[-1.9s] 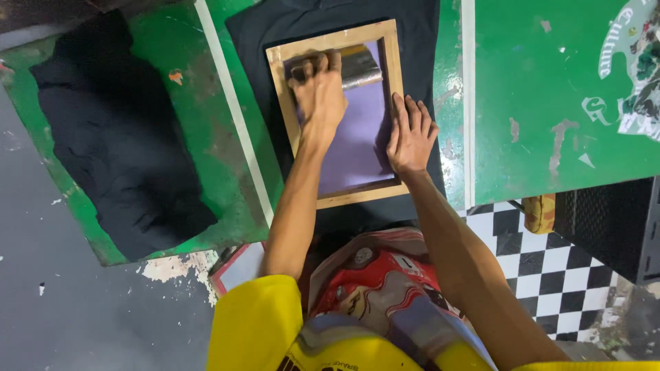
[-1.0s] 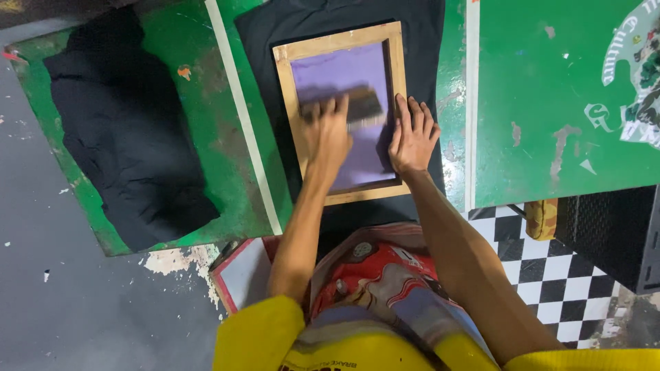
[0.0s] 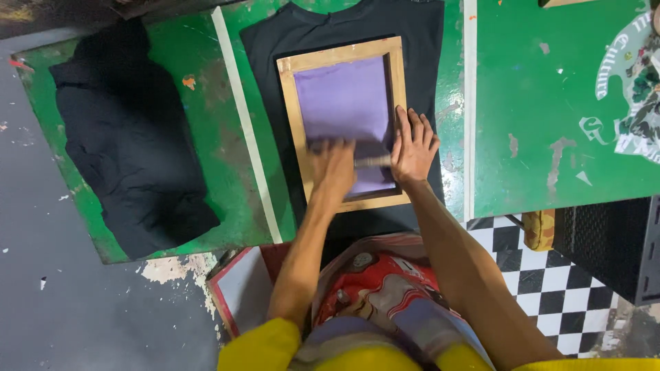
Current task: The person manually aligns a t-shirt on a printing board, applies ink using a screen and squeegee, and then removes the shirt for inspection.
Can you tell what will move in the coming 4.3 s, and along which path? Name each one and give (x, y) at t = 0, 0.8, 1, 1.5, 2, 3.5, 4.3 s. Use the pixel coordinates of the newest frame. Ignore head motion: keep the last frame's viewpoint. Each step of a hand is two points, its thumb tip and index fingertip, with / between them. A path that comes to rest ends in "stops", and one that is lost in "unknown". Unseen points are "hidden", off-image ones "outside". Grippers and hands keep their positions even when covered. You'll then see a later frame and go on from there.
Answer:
squeegee with yellow blade: (351, 155) (354, 186) (350, 176) (344, 89) stops
small wooden screen with purple mesh: (346, 126) (346, 126) (346, 126) (346, 126) (346, 126) (349, 137) (350, 143)
left hand: (348, 170)/(350, 139) (351, 199)/(352, 171) (346, 191)/(349, 158) (337, 112)/(344, 71) (344, 178)/(326, 147) (325, 218)/(318, 201) (319, 218)/(319, 203)
right hand: (399, 134)/(401, 108) (401, 132)/(403, 106) (400, 133)/(402, 107) (401, 135)/(403, 109) (401, 133)/(403, 109) (391, 215)/(400, 193) (396, 217)/(402, 195)

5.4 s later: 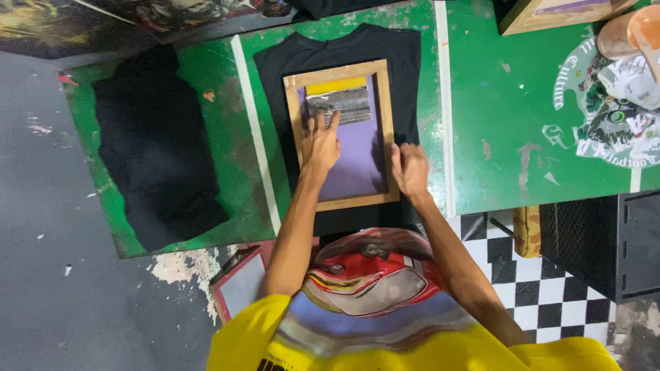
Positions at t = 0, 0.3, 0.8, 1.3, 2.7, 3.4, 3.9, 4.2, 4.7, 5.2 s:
squeegee with yellow blade: (338, 103) (333, 103) (331, 96) (345, 186) (342, 132) (349, 186) (342, 106) (344, 117) (351, 181) (346, 108)
left hand: (335, 142)/(336, 110) (328, 128)/(339, 92) (330, 112)/(338, 83) (345, 199)/(351, 175) (344, 144)/(349, 124) (351, 203)/(355, 179) (343, 127)/(349, 99) (345, 139)/(349, 107) (353, 199)/(359, 173) (346, 129)/(350, 102)
right hand: (395, 147)/(400, 156) (380, 144)/(383, 123) (385, 143)/(383, 124) (386, 140)/(385, 117) (391, 141)/(391, 122) (390, 142)/(390, 121) (391, 143)/(391, 123) stops

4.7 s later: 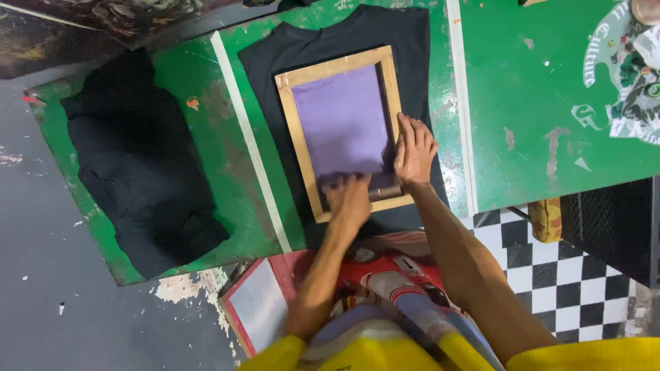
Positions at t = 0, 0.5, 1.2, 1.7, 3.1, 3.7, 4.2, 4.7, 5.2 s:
squeegee with yellow blade: (360, 188) (350, 104) (348, 141) (347, 102) (351, 93) stops
small wooden screen with purple mesh: (345, 134) (345, 134) (345, 134) (345, 134) (344, 139) (349, 156) (344, 154) (345, 138) (355, 138)
left hand: (362, 200)/(366, 171) (349, 122)/(352, 91) (354, 163)/(353, 126) (352, 148)/(350, 87) (321, 205)/(321, 193) (318, 220)/(316, 199) (317, 221)/(313, 200) (323, 212)/(322, 197) (319, 151)/(292, 135)
right hand: (402, 138)/(402, 116) (403, 142)/(403, 115) (400, 140)/(401, 116) (400, 144)/(401, 120) (398, 195)/(395, 180) (403, 203)/(409, 182) (405, 189)/(423, 164) (396, 183)/(410, 164) (394, 147)/(416, 125)

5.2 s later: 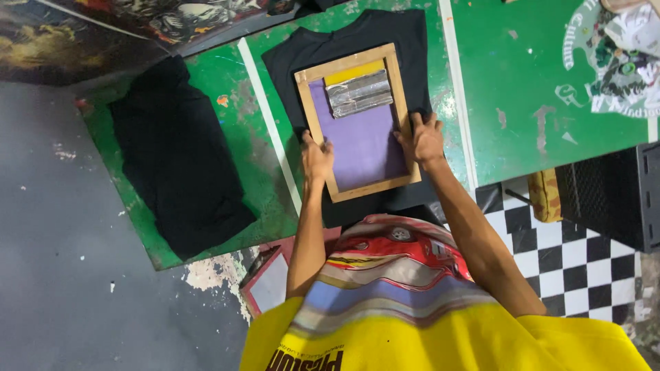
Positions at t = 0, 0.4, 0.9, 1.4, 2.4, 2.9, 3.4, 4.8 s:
small wooden screen with purple mesh: (358, 123) (371, 122) (480, 114) (487, 104) (504, 79) stops
black t-shirt: (358, 120) (358, 120) (358, 120) (358, 120) (358, 120) (337, 116) (396, 136) (649, 226)
left hand: (328, 142)/(304, 130) (334, 139)/(320, 138) (438, 130)/(421, 124) (445, 118)/(427, 110) (312, 151)/(298, 150) (293, 157)/(280, 154) (318, 152)/(306, 167) outside
right hand: (395, 135)/(414, 114) (410, 132)/(425, 113) (527, 122)/(541, 112) (539, 110)/(555, 106) (396, 133)/(401, 131) (401, 130)/(409, 132) (497, 153)/(494, 161) outside

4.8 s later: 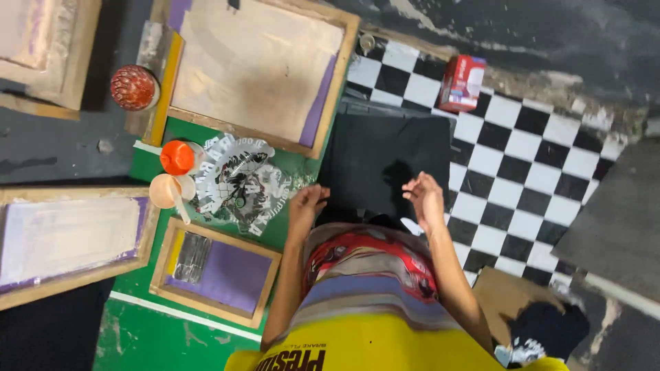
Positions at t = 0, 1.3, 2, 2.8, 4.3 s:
left hand: (317, 188)/(324, 190) outside outside outside outside
right hand: (425, 170)/(418, 178) outside outside outside outside

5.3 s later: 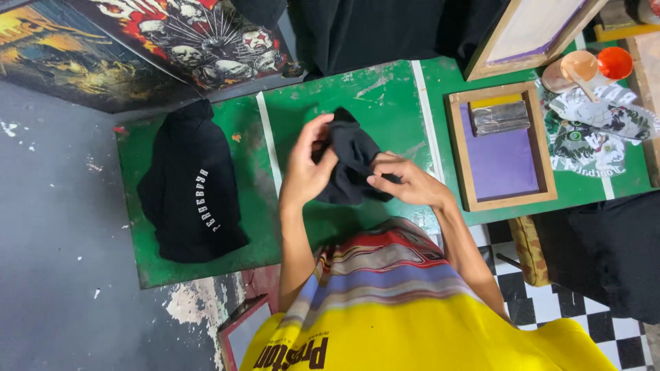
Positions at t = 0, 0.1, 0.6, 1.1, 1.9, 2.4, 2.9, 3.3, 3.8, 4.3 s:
black t-shirt: (349, 160) (354, 158) (350, 171) (352, 177) (355, 174) (356, 179) (361, 183) (361, 179) (357, 171) (354, 164)
left hand: (339, 147)/(332, 118) (346, 158)/(340, 122) (332, 143)/(336, 130) (326, 151)/(327, 143) (358, 162)/(352, 159) (359, 171)/(358, 160) (361, 177)/(360, 142) (365, 171)/(356, 135) (347, 139)/(332, 113) (331, 156)/(326, 151)
right hand: (369, 182)/(381, 184) (371, 176)/(380, 178) (358, 178)/(373, 179) (377, 169)/(379, 170) (372, 169)/(366, 152) (370, 166)/(366, 163) (372, 169)/(369, 165) (376, 170)/(379, 172) (367, 168)/(380, 173) (384, 147)/(382, 143)

